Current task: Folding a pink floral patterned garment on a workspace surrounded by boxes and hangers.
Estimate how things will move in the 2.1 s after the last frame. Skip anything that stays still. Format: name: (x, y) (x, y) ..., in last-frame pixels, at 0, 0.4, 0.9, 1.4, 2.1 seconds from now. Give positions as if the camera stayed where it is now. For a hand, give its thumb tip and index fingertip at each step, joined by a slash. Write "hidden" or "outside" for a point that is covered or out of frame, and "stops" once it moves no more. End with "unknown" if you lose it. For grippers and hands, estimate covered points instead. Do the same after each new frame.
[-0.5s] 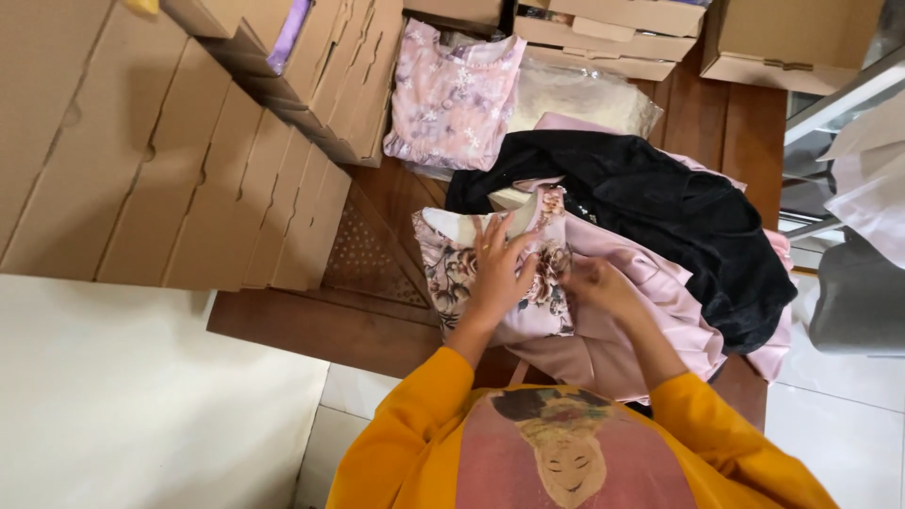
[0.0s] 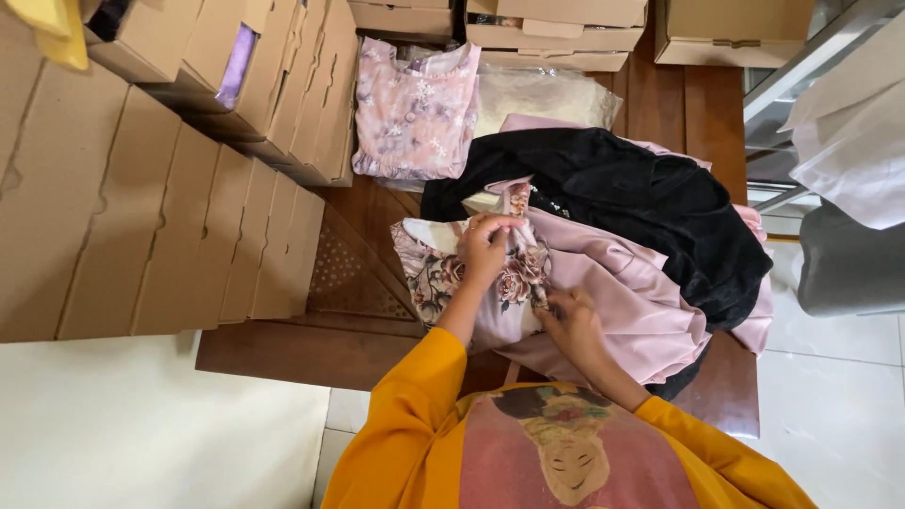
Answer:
left hand: (508, 227)/(517, 221) (517, 225)/(526, 200) (512, 222)/(519, 198) (507, 224)/(502, 186) (414, 286)/(406, 285)
right hand: (538, 313)/(548, 300) (544, 301)/(554, 292) (528, 237)/(514, 228) (535, 253)/(524, 245) (529, 287)/(542, 266)

